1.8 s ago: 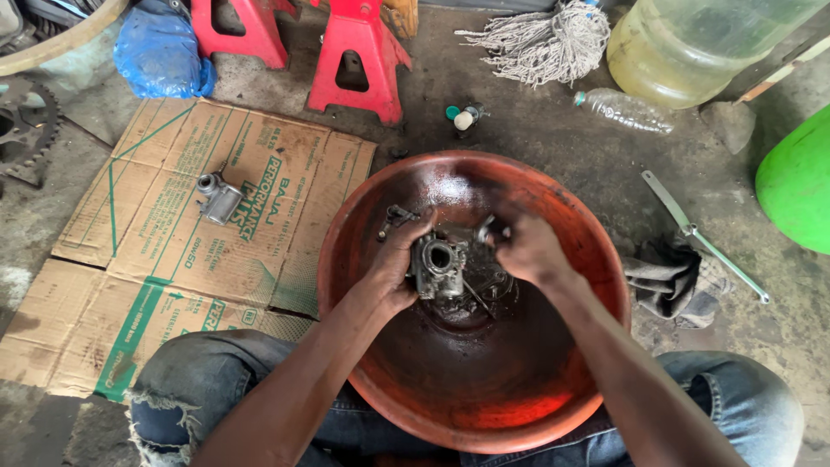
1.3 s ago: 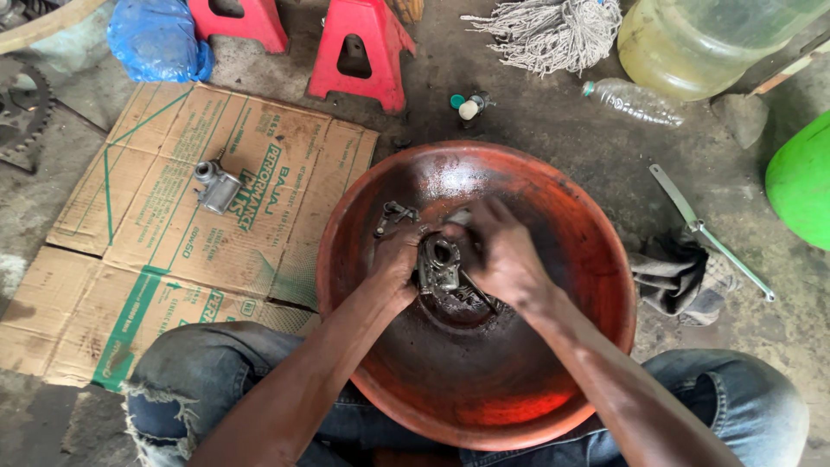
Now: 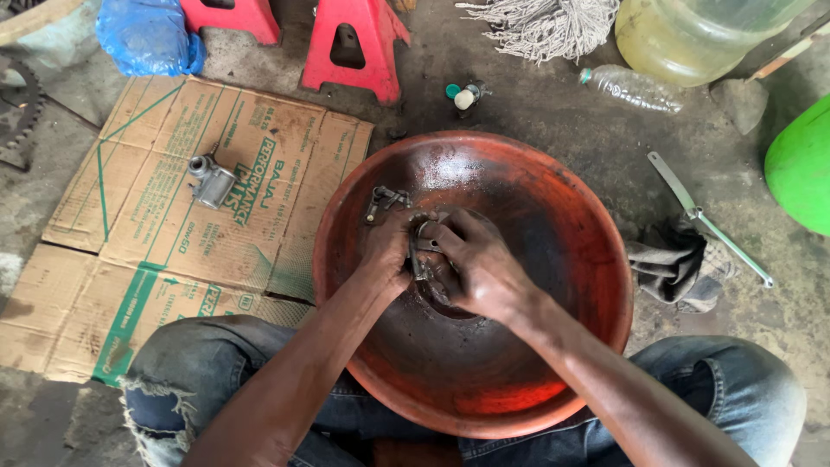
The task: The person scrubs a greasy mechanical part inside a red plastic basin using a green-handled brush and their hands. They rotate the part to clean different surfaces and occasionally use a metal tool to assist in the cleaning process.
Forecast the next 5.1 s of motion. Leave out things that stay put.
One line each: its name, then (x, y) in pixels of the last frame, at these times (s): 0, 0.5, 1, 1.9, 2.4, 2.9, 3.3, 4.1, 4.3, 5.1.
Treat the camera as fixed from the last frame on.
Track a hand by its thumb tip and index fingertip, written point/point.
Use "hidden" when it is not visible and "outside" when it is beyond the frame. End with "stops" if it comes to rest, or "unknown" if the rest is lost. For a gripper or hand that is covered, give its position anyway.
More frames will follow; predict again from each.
greasy metal carburetor body: (423, 250) (420, 252) (425, 254) (433, 249) (430, 242) (404, 225) (437, 238) (434, 247) (424, 243) (424, 231)
small stubby cleaning brush: (432, 246) (433, 251) (447, 241) (466, 226) (466, 222) (451, 270) (490, 222) (467, 239) (448, 266) (448, 253)
left hand: (421, 213)/(426, 217) (418, 213)/(425, 213) (436, 222)/(428, 212) (430, 224)/(422, 213) (428, 213)/(421, 205) (420, 206)/(409, 198) (426, 197)/(435, 206) (416, 210)/(429, 210) (403, 217)/(425, 206) (399, 216)/(425, 204)
right hand: (441, 264)/(427, 237) (452, 272)/(435, 243) (451, 255)/(439, 232) (462, 241)/(455, 220) (456, 235)/(449, 214) (447, 249)/(437, 258) (498, 240)/(486, 207) (475, 251)/(455, 224) (453, 279)/(432, 251) (452, 263)/(449, 234)

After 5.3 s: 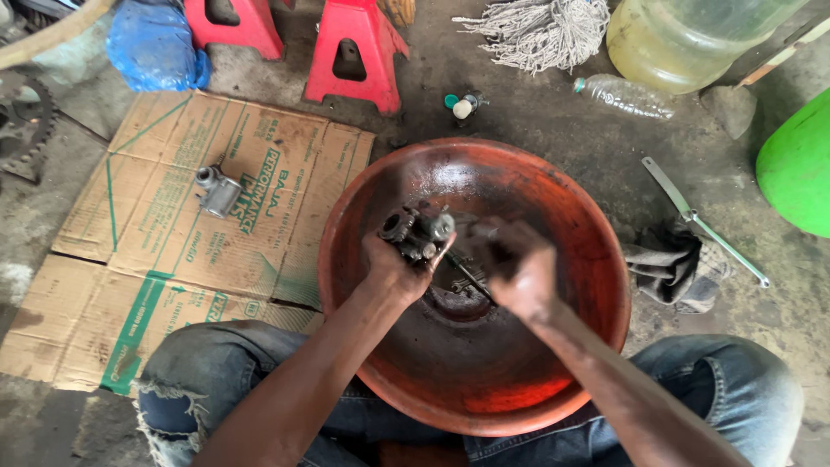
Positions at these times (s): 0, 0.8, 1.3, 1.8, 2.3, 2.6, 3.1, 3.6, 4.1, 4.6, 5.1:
greasy metal carburetor body: (418, 233) (435, 247) (447, 265) (450, 277) (446, 272) (446, 273) (452, 277) (434, 269) (434, 267) (433, 268) (426, 263)
small stubby cleaning brush: (497, 252) (472, 245) (456, 241) (447, 251) (450, 244) (451, 250) (492, 222) (476, 221) (452, 255) (458, 259) (453, 274)
left hand: (398, 223)/(419, 207) (409, 204)/(434, 214) (438, 220)/(464, 234) (446, 245)/(459, 252) (436, 234)/(454, 253) (439, 242)/(455, 254) (459, 235)/(466, 255) (429, 213)/(446, 230) (416, 199)/(433, 225) (436, 213)/(441, 226) (424, 218)/(431, 227)
right hand: (473, 244)/(465, 228) (472, 257)/(464, 240) (480, 256)/(447, 238) (461, 255)/(439, 238) (466, 247)/(448, 230) (468, 260)/(444, 243) (497, 231)/(482, 216) (472, 240)/(463, 233) (465, 265)/(447, 251) (476, 268)/(450, 255) (468, 294)/(443, 285)

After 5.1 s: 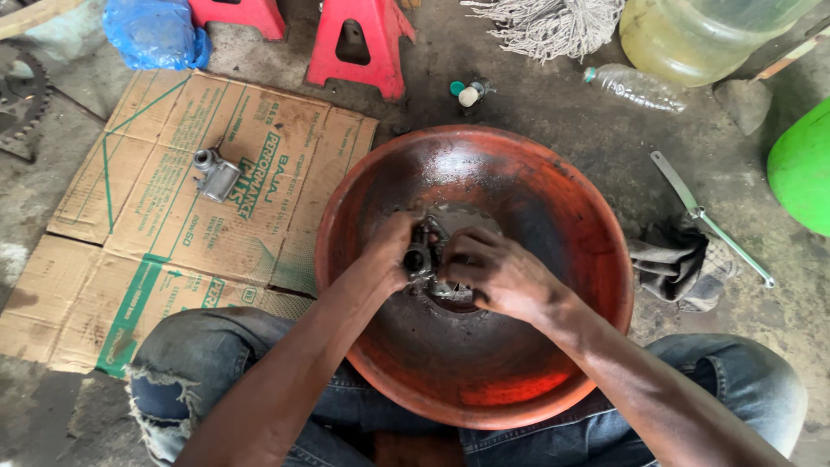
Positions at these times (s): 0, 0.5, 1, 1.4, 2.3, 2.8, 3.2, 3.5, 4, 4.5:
greasy metal carburetor body: (427, 254) (429, 256) (435, 257) (422, 245) (439, 221) (426, 221) (430, 228) (429, 227) (432, 229) (432, 253)
small stubby cleaning brush: (454, 266) (461, 255) (480, 240) (457, 244) (485, 219) (476, 219) (483, 222) (481, 219) (463, 216) (464, 244)
left hand: (425, 209)/(433, 218) (426, 202)/(430, 217) (440, 208)/(442, 218) (419, 184)/(420, 202) (473, 220)/(464, 218) (440, 194)/(421, 225) (453, 201)/(432, 233) (451, 207)/(432, 231) (455, 207)/(442, 223) (433, 196)/(436, 213)
right hand: (468, 287)/(444, 277) (478, 269)/(453, 253) (495, 244)/(491, 245) (483, 244)/(456, 236) (473, 215)/(470, 219) (474, 207)/(477, 205) (466, 212)/(473, 208) (473, 211)/(480, 202) (462, 236)/(458, 213) (478, 247)/(459, 238)

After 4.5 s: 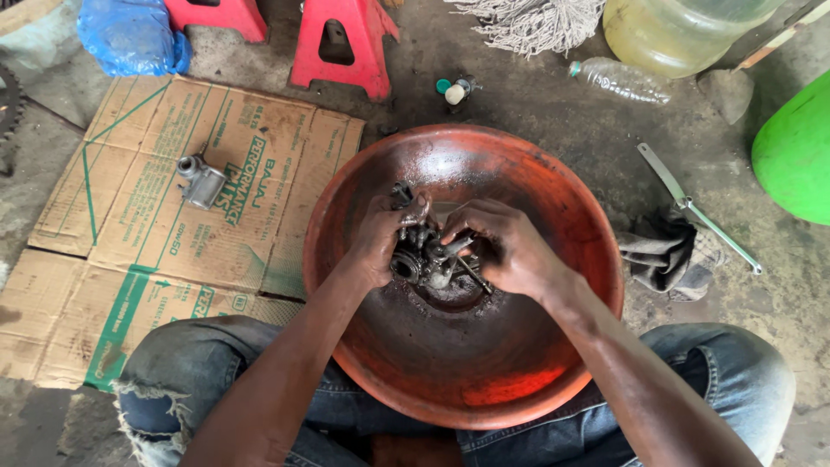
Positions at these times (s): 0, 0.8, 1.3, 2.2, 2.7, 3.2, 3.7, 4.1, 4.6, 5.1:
greasy metal carburetor body: (423, 254) (415, 244) (425, 244) (434, 266) (431, 248) (434, 241) (437, 239) (432, 239) (423, 244) (427, 244)
small stubby cleaning brush: (455, 245) (456, 235) (460, 227) (470, 218) (470, 234) (477, 226) (464, 233) (467, 233) (472, 234) hidden
green-handled screwdriver: (467, 269) (467, 269) (467, 269) (467, 269) (467, 269) (467, 269) (467, 269) (467, 269) (490, 224) (482, 211)
left hand: (422, 197)/(426, 214) (408, 185)/(412, 205) (419, 184)/(420, 207) (457, 234)/(454, 224) (445, 241)/(444, 234) (440, 242)/(438, 243) (449, 248)/(454, 231) (436, 255)/(438, 243) (434, 260)/(433, 234) (432, 263)/(437, 230)
right hand: (469, 248)/(450, 239) (456, 240)/(447, 226) (469, 229)/(457, 214) (474, 225)/(463, 215) (466, 240)/(474, 227) (472, 241)/(473, 219) (460, 245)/(467, 222) (483, 223)/(493, 184) (490, 250)/(488, 246) (462, 246)/(462, 224)

